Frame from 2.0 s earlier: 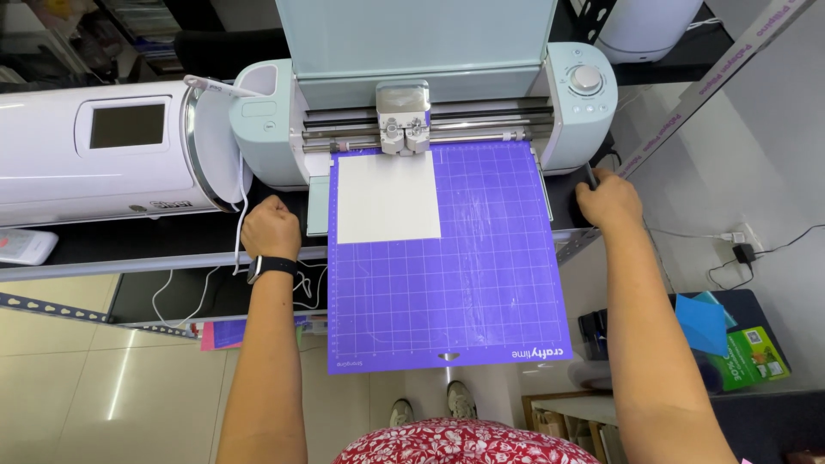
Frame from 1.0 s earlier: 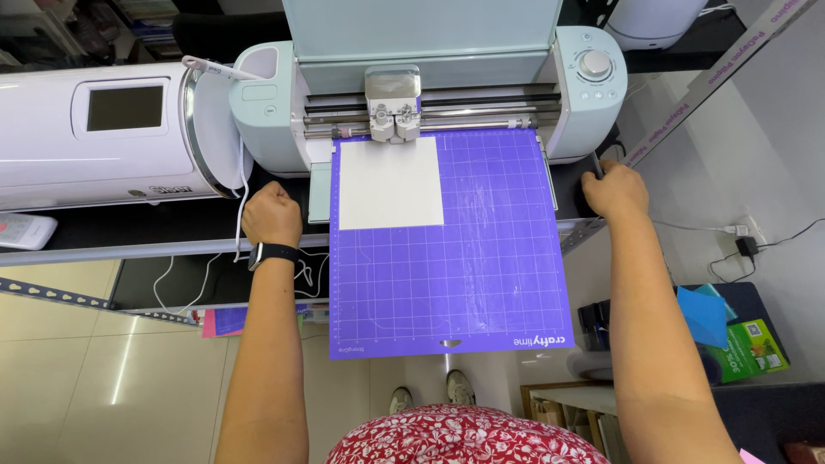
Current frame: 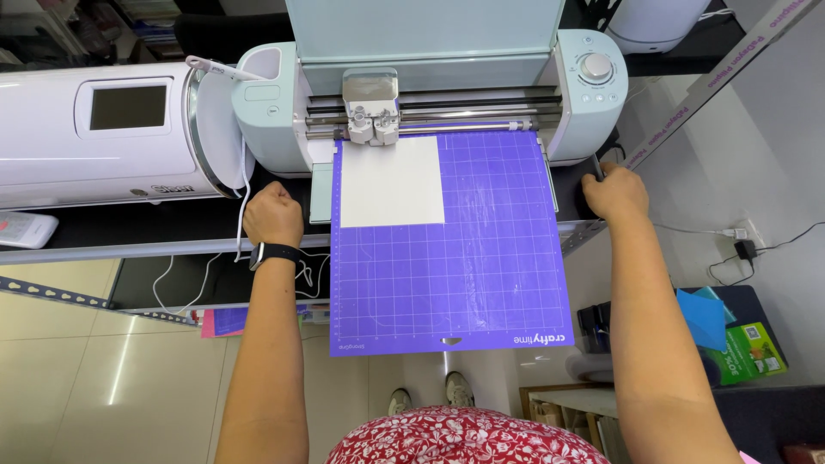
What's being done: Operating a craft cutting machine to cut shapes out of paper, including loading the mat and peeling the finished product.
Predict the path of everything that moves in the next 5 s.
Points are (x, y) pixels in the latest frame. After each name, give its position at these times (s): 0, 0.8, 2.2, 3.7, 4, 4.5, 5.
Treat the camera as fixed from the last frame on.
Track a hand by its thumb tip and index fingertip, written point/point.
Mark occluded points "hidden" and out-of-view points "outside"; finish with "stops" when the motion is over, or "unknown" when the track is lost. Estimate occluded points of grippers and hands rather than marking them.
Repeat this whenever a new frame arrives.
left hand: (276, 200)/(288, 206) (275, 209)/(288, 215) (273, 243)/(285, 249) (275, 260)/(287, 265) (275, 260)/(288, 264) (274, 257)/(288, 263) (275, 250)/(287, 255)
right hand: (589, 176)/(602, 169) (591, 184)/(605, 177) (599, 221)/(613, 210) (605, 241)/(619, 227) (605, 240)/(619, 227) (605, 239)/(619, 225) (604, 226)/(619, 215)

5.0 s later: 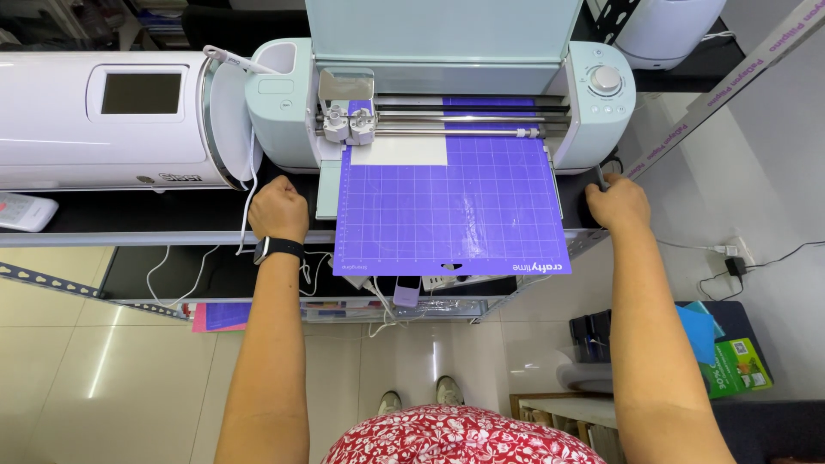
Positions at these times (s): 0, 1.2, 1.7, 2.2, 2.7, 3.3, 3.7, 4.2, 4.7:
left hand: (282, 194)/(293, 201) (286, 183)/(294, 181) (290, 172)/(296, 170) (293, 153)/(302, 158) stops
right hand: (594, 185)/(606, 179) (590, 162)/(601, 156) (587, 153)/(596, 150) (579, 144)/(591, 141) (579, 140)/(592, 137) (578, 141)/(592, 137) (579, 139)/(600, 115) (569, 112)/(608, 48) (561, 113)/(577, 56)

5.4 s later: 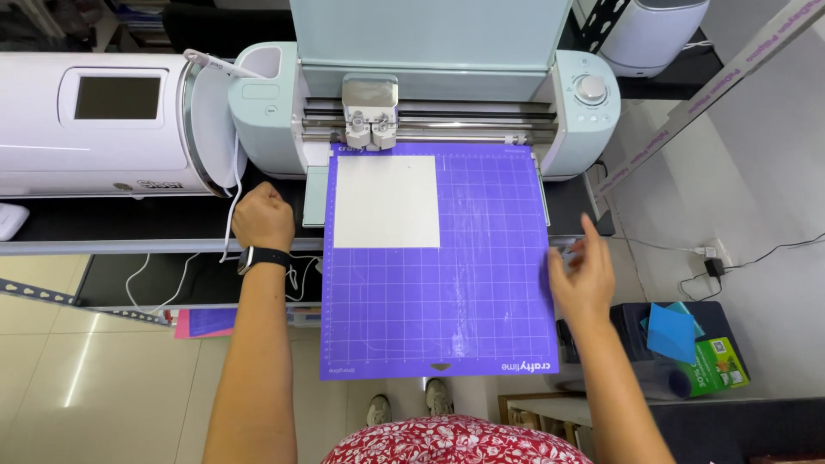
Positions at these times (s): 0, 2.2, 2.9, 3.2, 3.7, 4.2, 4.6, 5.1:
small silver blade housing: hidden (410, 127) (519, 264) (521, 264) (524, 258) (507, 227) stops
left hand: (266, 201)/(278, 206) (393, 119)/(399, 130) (523, 243)/(524, 240) (525, 243)/(528, 246) (520, 236)/(521, 236) (503, 207)/(501, 203) (506, 211)/(505, 208) (495, 208)/(494, 205)
right hand: (553, 252)/(584, 216) (715, 384)/(728, 374) (520, 253)/(524, 254) (522, 250)/(525, 252) (522, 244)/(522, 245) (521, 249)/(514, 243) (513, 248)/(510, 246) (519, 248)/(513, 256)

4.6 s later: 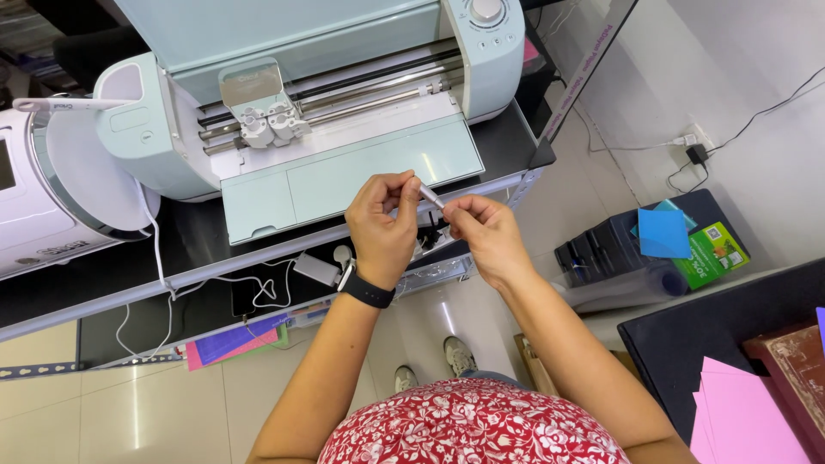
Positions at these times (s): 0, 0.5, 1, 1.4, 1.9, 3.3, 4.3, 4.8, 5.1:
small silver blade housing: (431, 196) (419, 194) (422, 195) (418, 192) (264, 102) hidden hidden hidden hidden
left hand: (412, 179)/(412, 175) (400, 178)/(400, 174) (403, 179)/(401, 174) (397, 174)/(395, 170) (256, 105)/(255, 102) (296, 138)/(237, 85) (621, 340)/(618, 324) (783, 328)/(768, 280) outside
right hand: (445, 209)/(442, 208) (451, 208)/(446, 219) (439, 207)/(436, 212) (438, 202)/(433, 210) (481, 230)/(473, 232) (487, 284)/(479, 286) outside outside outside

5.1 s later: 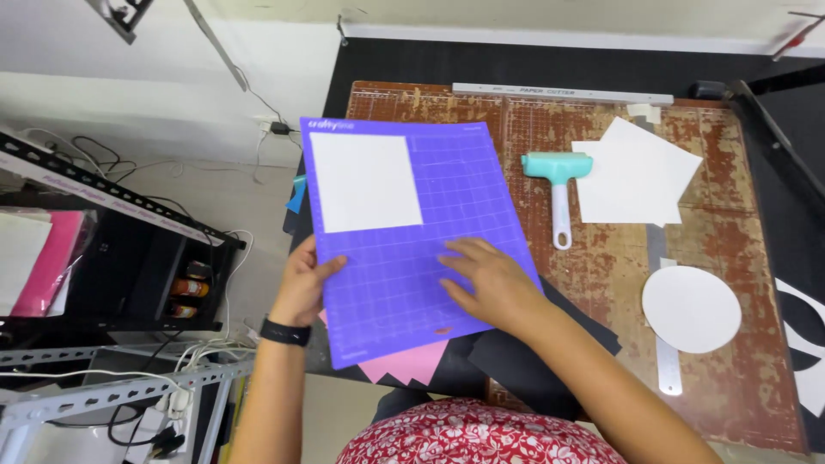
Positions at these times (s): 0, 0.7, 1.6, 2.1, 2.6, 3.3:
purple cutting mat: (419, 232) (410, 221) (406, 134) (414, 134) (426, 164) (393, 205)
white square paper sheet: (366, 182) (348, 161) (613, 113) outside outside outside
white paper circle: hidden hidden (430, 107) (414, 28) (376, 66) hidden
left hand: (346, 257)/(341, 238) (344, 261)/(337, 243) (294, 179)/(322, 123) (276, 139)/(260, 83) (311, 186)/(304, 152) (440, 328)/(442, 256)
right hand: (445, 288)/(437, 266) (345, 197)/(342, 188) (565, 86)/(530, 83) outside outside (443, 261)/(454, 185)

